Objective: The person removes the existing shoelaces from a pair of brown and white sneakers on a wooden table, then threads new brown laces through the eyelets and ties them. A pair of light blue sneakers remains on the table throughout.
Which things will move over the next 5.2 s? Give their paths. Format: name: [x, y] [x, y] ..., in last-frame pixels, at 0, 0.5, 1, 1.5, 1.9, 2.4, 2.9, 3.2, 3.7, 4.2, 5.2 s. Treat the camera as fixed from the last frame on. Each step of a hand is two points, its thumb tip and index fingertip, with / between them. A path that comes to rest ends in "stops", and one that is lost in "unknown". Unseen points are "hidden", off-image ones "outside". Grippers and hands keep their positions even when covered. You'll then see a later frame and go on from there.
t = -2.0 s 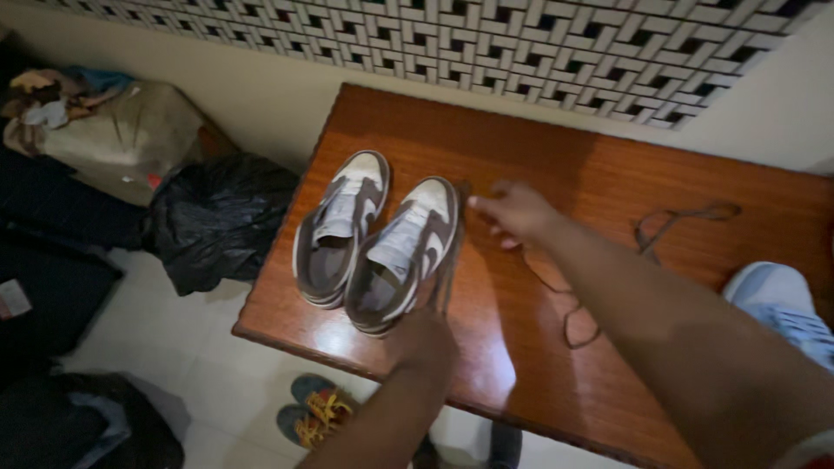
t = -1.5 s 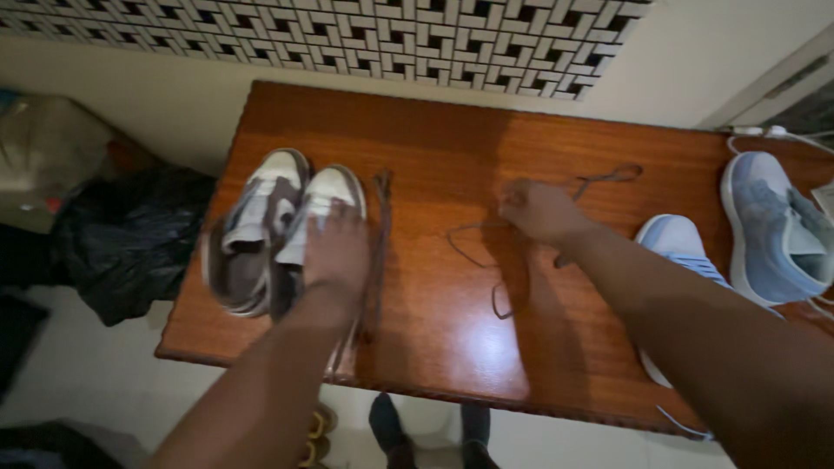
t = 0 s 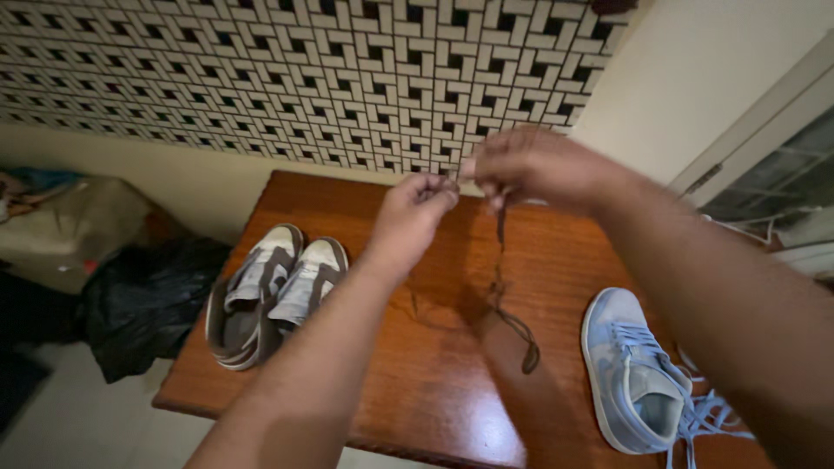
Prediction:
brown shoelace: [499, 254] [472, 155] [510, 187] [515, 256] [483, 260] [487, 206] [489, 212] [494, 218] [506, 217] [407, 203] [501, 208]
left hand: [454, 194]/[458, 190] [501, 164]/[504, 187] [447, 234]/[435, 250] [459, 232]/[455, 249] [450, 219]/[444, 239] [449, 227]/[443, 253] [430, 248]/[431, 246] [443, 245]/[433, 241] [451, 225]/[435, 222] [408, 123]/[421, 139] [509, 154]/[527, 168]
right hand: [470, 167]/[477, 182] [461, 41]/[451, 55] [661, 82]/[629, 82] [563, 238]/[564, 202] [481, 226]/[469, 237] [525, 179]/[520, 195] [550, 181]/[544, 184] [546, 169]/[542, 179] [506, 146]/[517, 167] [489, 152]/[495, 105] [513, 115]/[495, 119]

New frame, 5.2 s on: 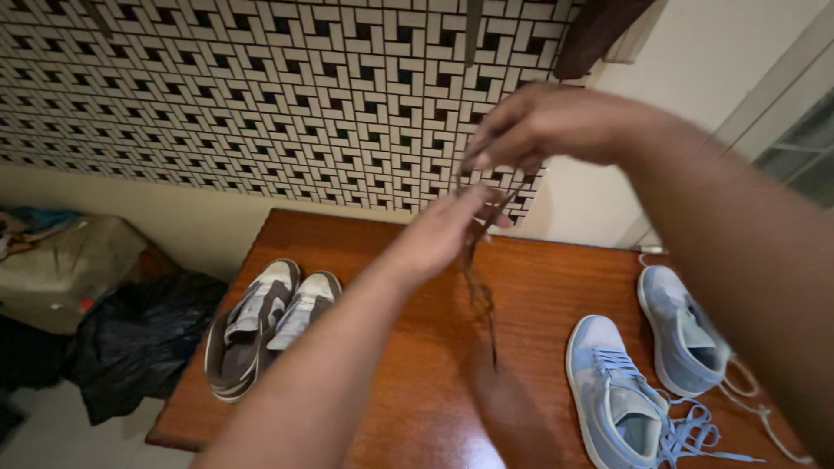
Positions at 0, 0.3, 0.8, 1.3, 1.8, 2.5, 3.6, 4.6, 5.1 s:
brown shoelace: [474, 241] [491, 177] [511, 171] [531, 215] [418, 244] [359, 338] [372, 349] stops
light blue sneaker: [614, 395] [614, 395] [614, 395] [614, 395] [614, 395] [614, 395] [640, 358] [448, 310] [447, 311]
light blue shoelace: [614, 365] [614, 365] [614, 365] [614, 365] [614, 365] [614, 365] [626, 368] [473, 331] [460, 321]
left hand: [483, 194]/[502, 206] [460, 220]/[470, 219] [502, 222]/[502, 243] [447, 231]/[452, 249] [426, 193]/[428, 208] [385, 268]/[375, 269] [615, 392]/[595, 373] [437, 336]/[449, 312] [441, 335]/[443, 324]
right hand: [482, 163]/[469, 165] [538, 133]/[521, 133] [548, 89]/[529, 88] [592, 176]/[577, 165] [407, 240]/[402, 251] [351, 362]/[346, 382] [642, 395]/[643, 387] [481, 336]/[474, 325] [472, 338]/[479, 325]

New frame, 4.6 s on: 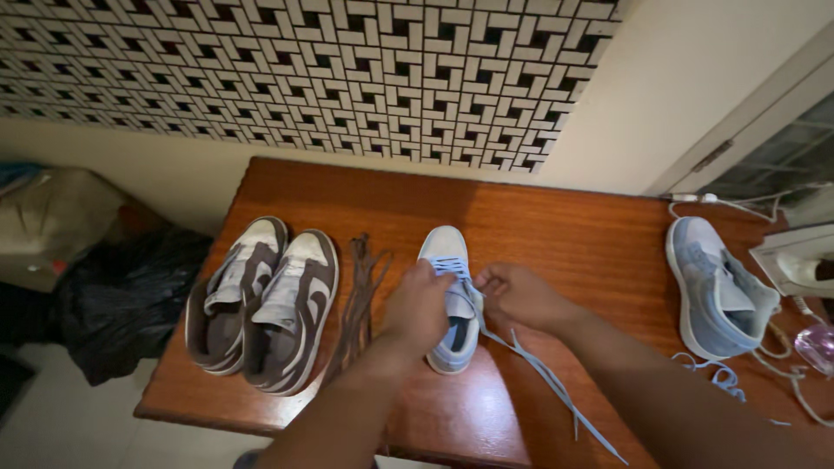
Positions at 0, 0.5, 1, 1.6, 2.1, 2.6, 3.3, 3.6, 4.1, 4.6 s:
light blue sneaker: [451, 297] [450, 298] [456, 321] [484, 315] stops
light blue shoelace: [476, 300] [461, 289] [442, 306] [453, 300] [465, 297] [465, 296] [465, 305] [477, 297] [467, 303] [473, 294]
left hand: [436, 306]/[448, 277] [440, 304]/[442, 292] [397, 296]/[406, 276] [401, 288]/[387, 272] [464, 320]/[455, 295] [457, 323]/[459, 292] [457, 320]/[457, 296] [453, 319]/[456, 295] [457, 317]/[451, 291] [451, 318]/[451, 290]
right hand: [485, 303]/[476, 290] [475, 306]/[483, 290] [485, 311]/[499, 319] [506, 314]/[517, 308] [475, 300]/[475, 297] [480, 291]/[483, 293] [469, 295]/[483, 288] [475, 280]/[471, 273] [475, 285]/[469, 284] [472, 284]/[462, 280]

